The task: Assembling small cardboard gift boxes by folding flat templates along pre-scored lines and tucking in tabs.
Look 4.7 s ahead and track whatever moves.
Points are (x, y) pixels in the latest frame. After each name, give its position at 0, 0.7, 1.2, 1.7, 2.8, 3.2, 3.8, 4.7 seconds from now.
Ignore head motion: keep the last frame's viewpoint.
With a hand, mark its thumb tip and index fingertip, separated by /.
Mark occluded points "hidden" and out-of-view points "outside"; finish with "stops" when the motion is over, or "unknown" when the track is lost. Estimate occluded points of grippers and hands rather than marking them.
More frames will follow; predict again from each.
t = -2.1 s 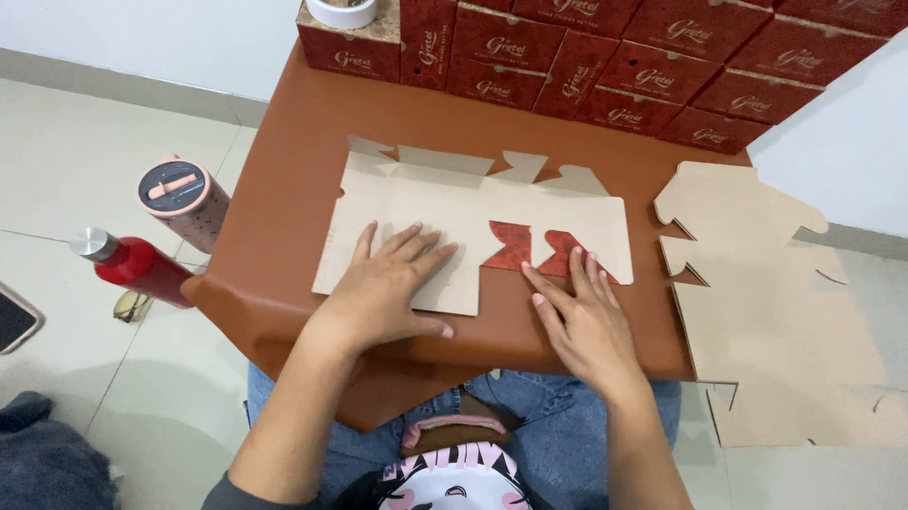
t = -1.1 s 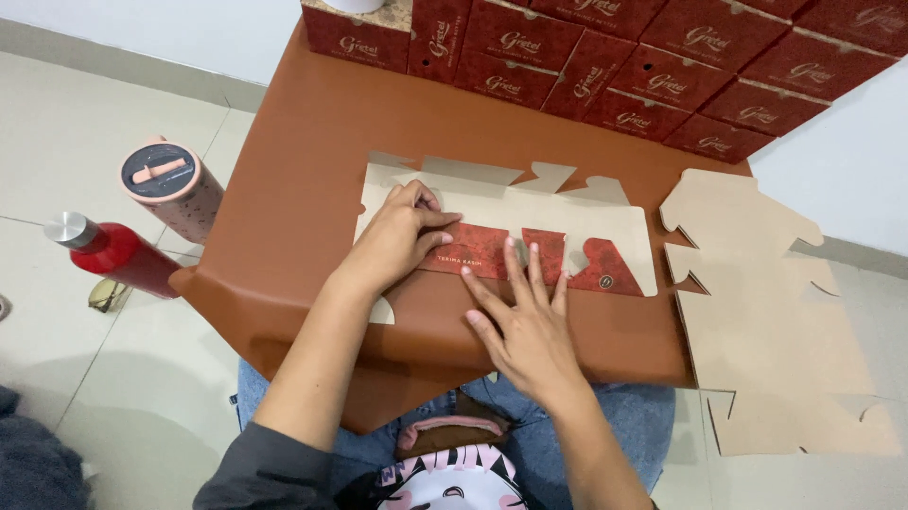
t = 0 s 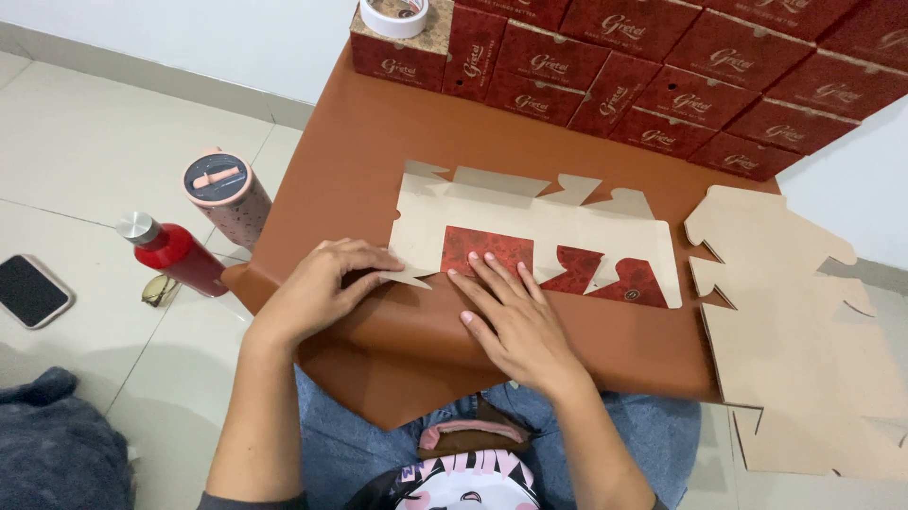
red and tan cardboard gift box: (532, 237) (533, 244) (512, 230) (495, 272) (515, 249) (513, 244) stops
left hand: (380, 280)/(398, 271) (394, 262)/(393, 252) (385, 296)/(379, 294) (401, 504)/(466, 493) (540, 302)/(528, 301) (543, 299)/(526, 303) (578, 335)/(572, 309) (571, 332)/(573, 317)
right hand: (466, 317)/(450, 278) (414, 322)/(405, 284) (414, 321)/(401, 307) (527, 435)/(512, 395) (604, 365)/(603, 350) (589, 342)/(596, 331) (635, 273)/(647, 245) (644, 257)/(649, 239)

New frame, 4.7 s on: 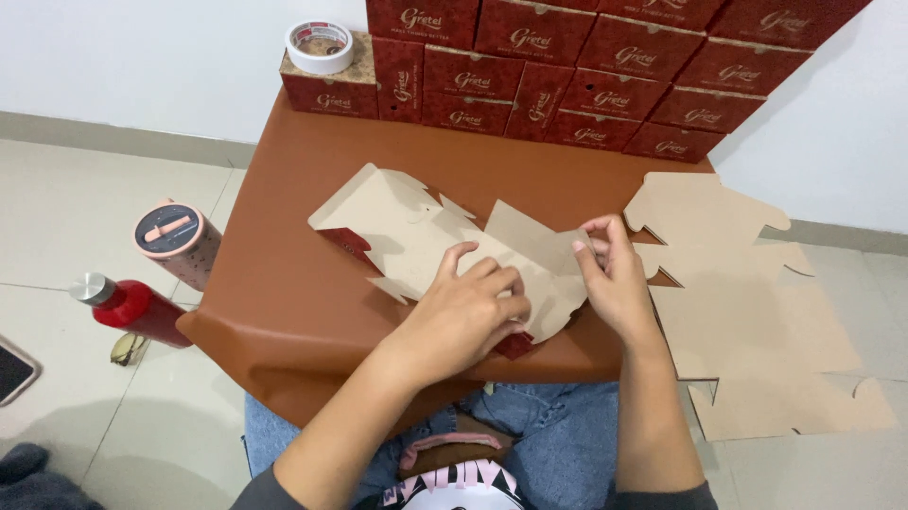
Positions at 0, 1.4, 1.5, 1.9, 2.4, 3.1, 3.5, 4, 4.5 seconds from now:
red and tan cardboard gift box: (451, 252) (469, 231) (473, 233) (481, 235) (483, 235) (477, 230) (476, 219) (471, 213) (478, 215)
left hand: (517, 329)/(517, 314) (407, 322)/(413, 320) (415, 318)/(422, 316) (425, 301)/(427, 297) (441, 295)/(443, 279) (432, 286)/(435, 278) (432, 286)/(438, 280) (437, 285)/(442, 281) (443, 290)/(447, 289)
right hand: (582, 249)/(584, 231) (492, 293)/(493, 289) (484, 293)/(485, 287) (478, 294)/(475, 290) (513, 271)/(505, 256) (512, 271)/(511, 267) (487, 271)/(481, 272) (489, 268)/(476, 276) (486, 277)/(474, 279)

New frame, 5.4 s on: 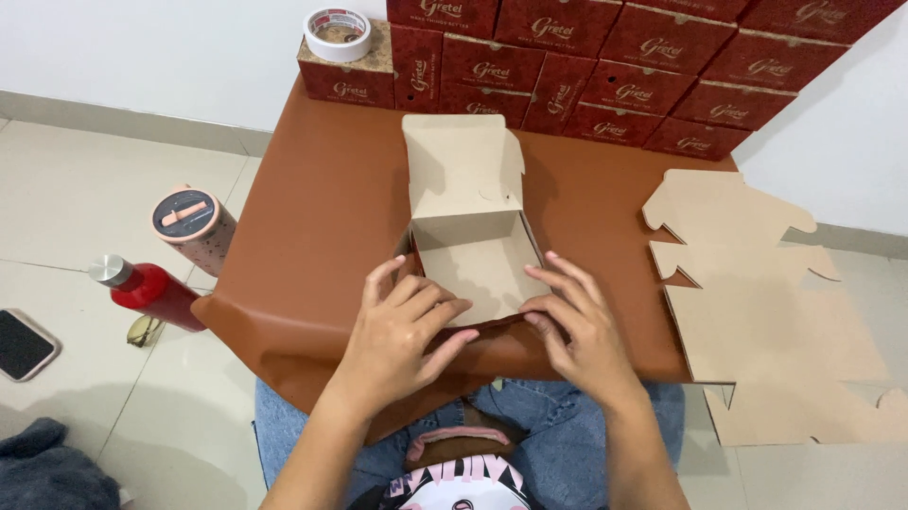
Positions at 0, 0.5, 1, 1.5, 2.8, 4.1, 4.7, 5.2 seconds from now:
red and tan cardboard gift box: (471, 234) (484, 238) (486, 236) (481, 239) (479, 239) (481, 245) (484, 245) (489, 241)
left hand: (471, 329)/(464, 307) (485, 344)/(492, 323) (460, 296)/(453, 298) (469, 292)/(461, 299) (468, 280)/(484, 292) (476, 286)/(486, 300) (491, 315)/(498, 308) (436, 277)/(460, 256)
right hand: (529, 313)/(522, 311) (516, 335)/(530, 334) (509, 323)/(520, 330) (510, 320)/(521, 333) (509, 320)/(515, 327) (509, 320)/(508, 320) (503, 320)/(506, 317) (525, 335)/(515, 313)

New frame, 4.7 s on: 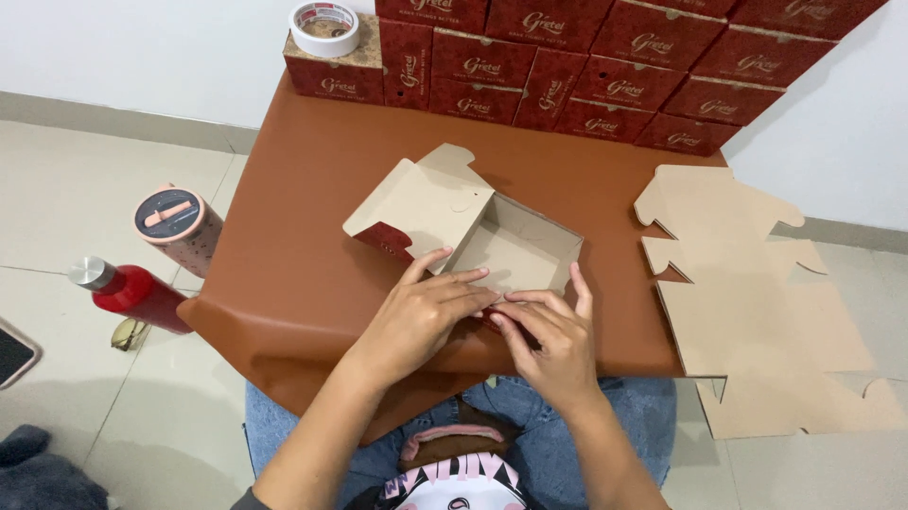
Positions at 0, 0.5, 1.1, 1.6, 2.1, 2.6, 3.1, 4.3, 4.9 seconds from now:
red and tan cardboard gift box: (475, 238) (480, 234) (496, 239) (491, 226) (498, 228) (502, 265) (507, 270) (505, 268) (493, 266)
left hand: (483, 310)/(490, 302) (427, 271)/(451, 250) (439, 287)/(449, 260) (439, 118)/(425, 131) (459, 173)/(438, 133) (430, 275)/(447, 222) (446, 278)/(466, 239) (481, 347)/(462, 250) (462, 321)/(473, 286)
right hand: (496, 314)/(498, 311) (518, 328)/(508, 307) (557, 305)/(560, 288) (576, 128)/(564, 147) (555, 162)/(564, 158) (549, 272)/(560, 222) (562, 282)/(554, 241) (547, 305)/(561, 235) (558, 296)/(539, 268)

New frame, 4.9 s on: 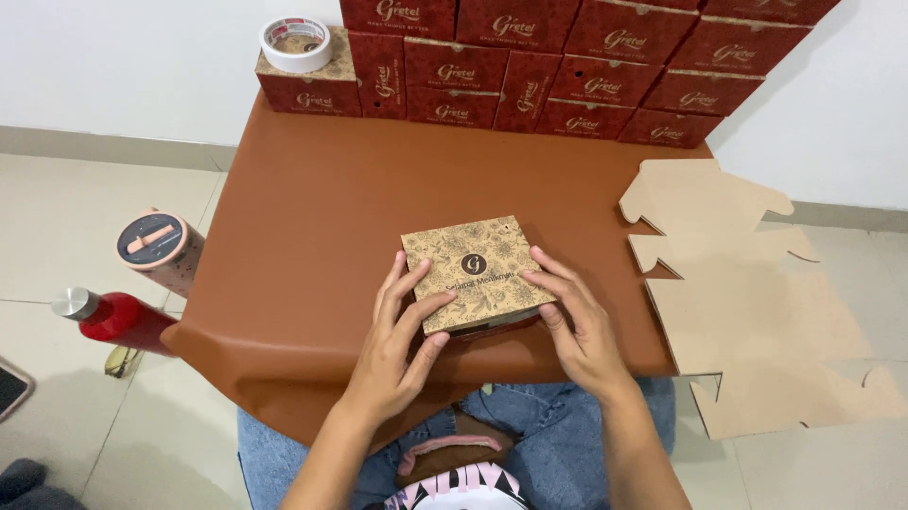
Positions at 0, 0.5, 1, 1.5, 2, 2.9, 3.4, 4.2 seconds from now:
red and tan cardboard gift box: (474, 275) (475, 277) (474, 276) (471, 276) (474, 271) outside outside outside
left hand: (445, 332)/(455, 296) (446, 338)/(460, 303) (442, 337)/(462, 301) (441, 331)/(457, 303) (441, 336)/(407, 274) outside outside outside
right hand: (542, 301)/(522, 274) (543, 308)/(518, 284) (543, 309)/(519, 291) (553, 324)/(517, 291) (531, 319)/(517, 279) outside outside outside

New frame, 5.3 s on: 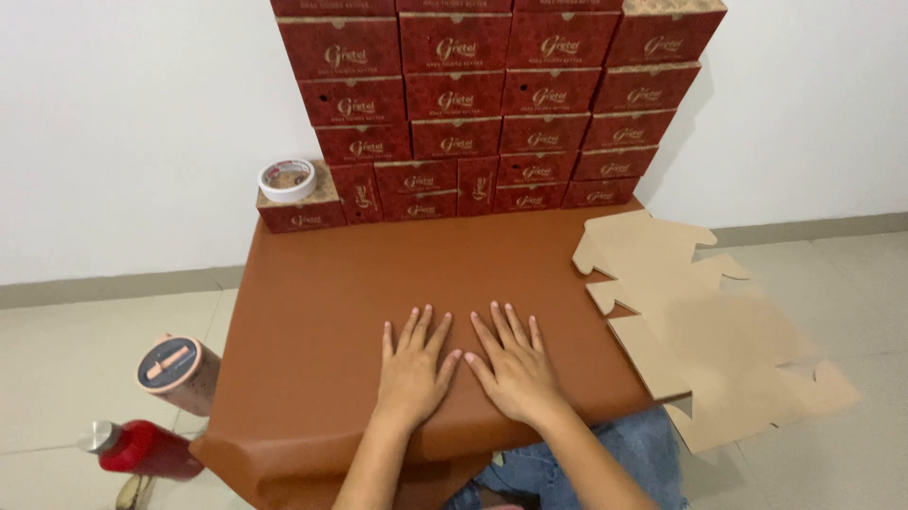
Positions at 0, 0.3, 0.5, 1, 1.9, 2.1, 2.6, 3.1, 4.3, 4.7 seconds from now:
flat die-cut cardboard box template: (698, 326) (698, 326) (698, 326) (698, 326) (707, 325) (705, 325) (676, 346) (456, 372) (441, 341) (451, 340)
left hand: (459, 354)/(444, 316) (455, 358)/(447, 326) (455, 361)/(447, 327) (591, 383)/(594, 339) (620, 391)/(635, 356) (619, 391)/(638, 356) (614, 394)/(624, 357) (420, 497)/(392, 415) (414, 419)/(421, 383) (405, 421)/(413, 377)
right hand: (471, 358)/(480, 316) (468, 363)/(474, 325) (470, 369)/(475, 329) (628, 371)/(655, 344) (654, 366)/(657, 366) (653, 367)/(657, 365) (675, 366)/(678, 358) (396, 388)/(407, 346) (490, 417)/(499, 373) (415, 454)/(418, 401)

